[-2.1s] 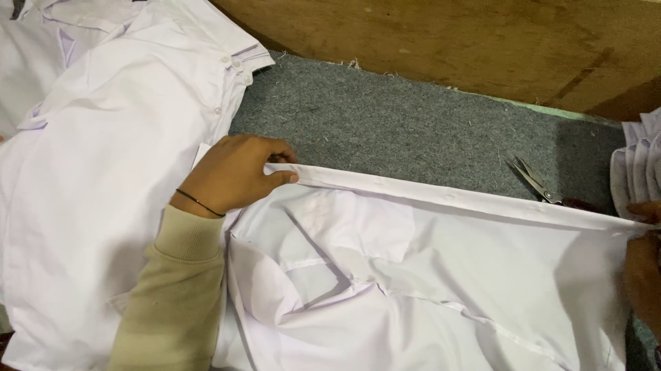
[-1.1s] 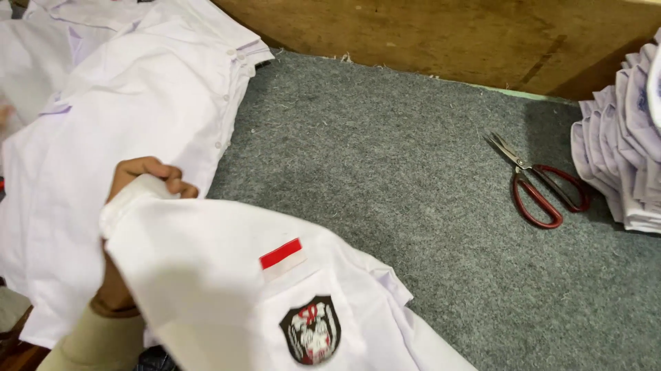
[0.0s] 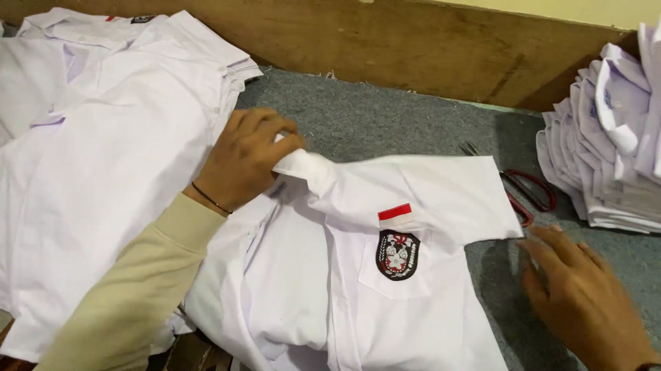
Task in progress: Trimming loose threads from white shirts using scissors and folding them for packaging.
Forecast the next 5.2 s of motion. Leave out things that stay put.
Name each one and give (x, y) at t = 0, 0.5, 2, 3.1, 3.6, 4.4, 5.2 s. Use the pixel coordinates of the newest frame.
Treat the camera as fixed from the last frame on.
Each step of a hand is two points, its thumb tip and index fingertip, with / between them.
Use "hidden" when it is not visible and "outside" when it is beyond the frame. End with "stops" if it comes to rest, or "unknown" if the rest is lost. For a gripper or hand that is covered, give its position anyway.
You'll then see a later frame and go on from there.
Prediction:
white shirt with crest and flag patch: (346, 268) (348, 261) (352, 240) (343, 248) (330, 251) (398, 338) (377, 253)
left hand: (276, 149)/(302, 145) (359, 159)/(368, 172) (355, 212)/(359, 214) (317, 160)/(309, 146) (327, 188)/(314, 177) (350, 290)/(331, 282) (319, 190)/(313, 184)
right hand: (528, 271)/(521, 241) (408, 181)/(407, 155) (412, 176)/(403, 167) (423, 169)/(423, 150) (423, 263)/(420, 260) (461, 279)/(440, 283) (461, 187)/(456, 178)

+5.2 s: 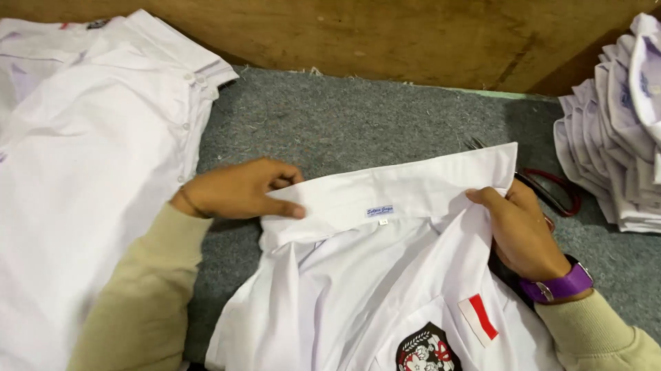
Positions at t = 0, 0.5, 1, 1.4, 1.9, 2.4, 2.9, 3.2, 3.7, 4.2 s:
white shirt with crest and flag patch: (377, 278) (371, 268) (368, 271) (378, 275) (372, 279) (380, 287) (403, 303) (404, 311) (398, 303) (375, 282)
scissors with dark red handles: (529, 182) (529, 182) (529, 182) (512, 175) (510, 179) (543, 153) (458, 188) (463, 185) (462, 183) (508, 164)
left hand: (305, 214)/(300, 205) (295, 159)/(288, 163) (296, 162)/(284, 158) (354, 211)/(359, 181) (359, 245)/(361, 188) (365, 241)/(380, 203) (397, 273)/(416, 239) (442, 269)/(431, 245) (427, 259)/(427, 249) (297, 154)/(297, 150)
right hand: (470, 194)/(463, 183) (485, 212)/(485, 189) (474, 203)/(481, 197) (510, 189)/(517, 170) (514, 198)/(517, 174) (538, 175)/(569, 151) (459, 209)/(474, 172) (465, 205)/(478, 172) (465, 205)/(477, 174) (507, 189)/(522, 163)

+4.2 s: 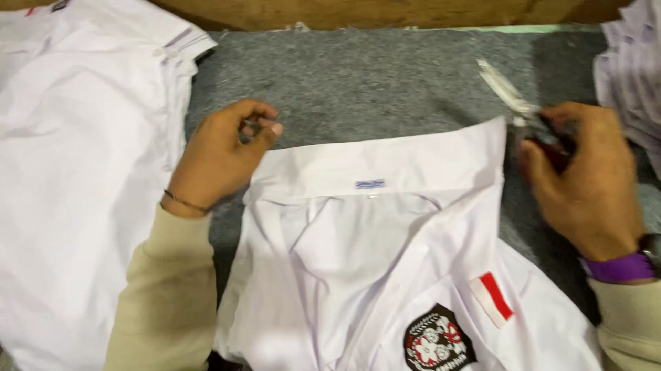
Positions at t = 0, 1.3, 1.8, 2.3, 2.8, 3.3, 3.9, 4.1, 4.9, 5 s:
white shirt with crest and flag patch: (377, 263) (368, 356) (392, 329) (413, 305) (369, 269) (375, 262) (377, 256) stops
scissors with dark red handles: (532, 118) (533, 132) (533, 132) (533, 132) (533, 132) (533, 132) (533, 132) (534, 130) (538, 126) (539, 125)
left hand: (280, 130)/(281, 126) outside/(318, 330) unknown

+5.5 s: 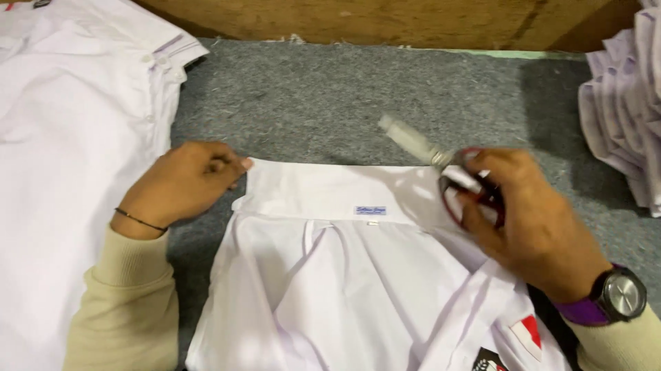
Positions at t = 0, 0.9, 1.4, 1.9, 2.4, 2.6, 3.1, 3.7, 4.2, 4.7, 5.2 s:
white shirt with crest and flag patch: (367, 278) (345, 272) (345, 277) (350, 279) (347, 274) (349, 272) (346, 265) (363, 269) (362, 267) (362, 260) (365, 264)
scissors with dark red handles: (452, 170) (417, 223) (421, 239) (421, 234) (423, 218) (420, 211) (413, 204) (441, 207) (451, 214) (453, 229) (457, 234)
left hand: (250, 163)/(241, 185) (286, 229)/(293, 148) (285, 261)/(323, 156) (297, 261)/(338, 224) (295, 228)/(316, 168) (285, 202)/(284, 138) (321, 208)/(322, 168) (330, 235)/(353, 212) (326, 236)/(352, 216) (329, 227)/(359, 213) (330, 226)/(360, 215)
right hand: (463, 207)/(469, 162) (422, 243)/(427, 203) (423, 256)/(430, 223) (421, 252)/(428, 220) (423, 238)/(431, 203) (422, 235)/(426, 197) (417, 232)/(413, 187) (449, 233)/(438, 189) (461, 239)/(450, 194) (470, 249)/(454, 204) (471, 254)/(458, 216)

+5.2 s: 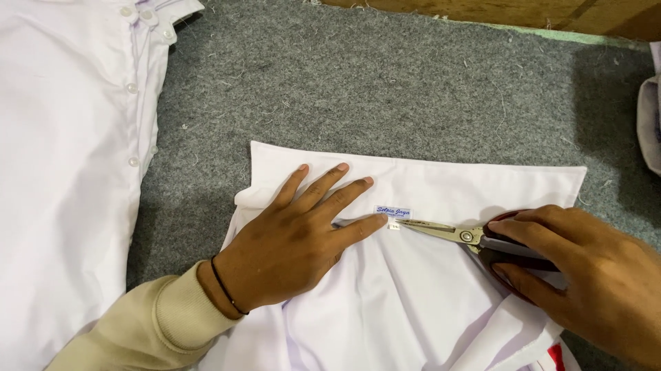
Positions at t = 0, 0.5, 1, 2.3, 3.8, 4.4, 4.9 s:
white shirt with crest and flag patch: (384, 276) (385, 277) (385, 278) (387, 280) (391, 289) (388, 284) (404, 286)
scissors with dark red handles: (480, 239) (475, 238) (471, 233) (488, 227) outside (653, 125) (650, 134)
left hand: (347, 230)/(381, 218) (349, 233)/(385, 220) (349, 233)/(387, 219) (354, 240)/(369, 215) (312, 187)/(297, 160) (305, 181)/(288, 172) (336, 173)/(349, 123)
right hand: (500, 267)/(489, 224) (489, 267)/(484, 223) (483, 263)/(481, 220) (501, 260)/(494, 207) outside (659, 151)/(651, 109) (645, 157)/(653, 115)

